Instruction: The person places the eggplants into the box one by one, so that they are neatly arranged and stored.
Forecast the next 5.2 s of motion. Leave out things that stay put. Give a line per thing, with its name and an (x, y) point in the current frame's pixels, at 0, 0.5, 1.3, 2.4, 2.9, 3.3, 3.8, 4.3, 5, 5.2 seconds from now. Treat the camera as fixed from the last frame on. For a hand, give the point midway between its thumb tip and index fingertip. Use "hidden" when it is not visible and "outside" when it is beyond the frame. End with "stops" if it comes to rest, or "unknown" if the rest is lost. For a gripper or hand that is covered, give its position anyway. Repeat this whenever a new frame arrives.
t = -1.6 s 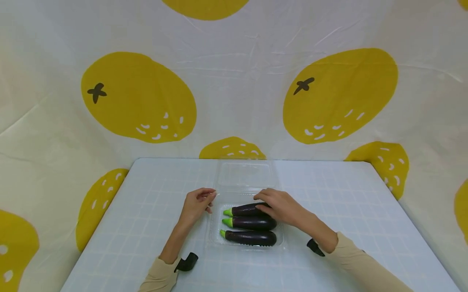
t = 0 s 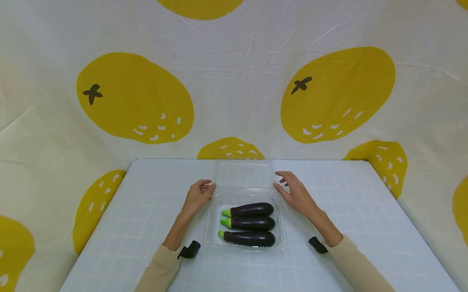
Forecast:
clear plastic clamshell box lid: (245, 174) (245, 174) (244, 173) (245, 162) (246, 162) (246, 165) (247, 170) (248, 183) (247, 204) (247, 210)
left hand: (212, 185) (211, 178) (213, 176) (213, 171) (212, 173) (211, 175) (210, 180) (207, 190) (208, 199) (208, 202)
right hand: (275, 181) (274, 174) (274, 174) (279, 167) (282, 170) (283, 175) (285, 182) (286, 195) (285, 206) (284, 210)

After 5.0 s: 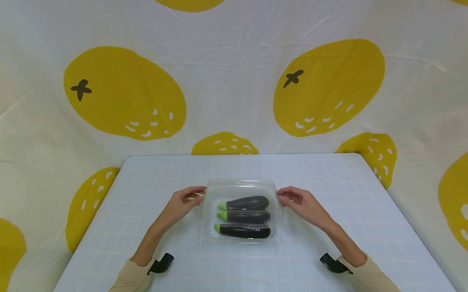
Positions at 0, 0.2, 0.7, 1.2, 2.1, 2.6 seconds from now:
clear plastic clamshell box lid: (241, 199) (241, 204) (240, 208) stops
left hand: (203, 195) (203, 197) (201, 207) (201, 225) (200, 246) (200, 246)
right hand: (278, 199) (278, 203) (279, 213) (282, 223) (280, 247) (280, 245)

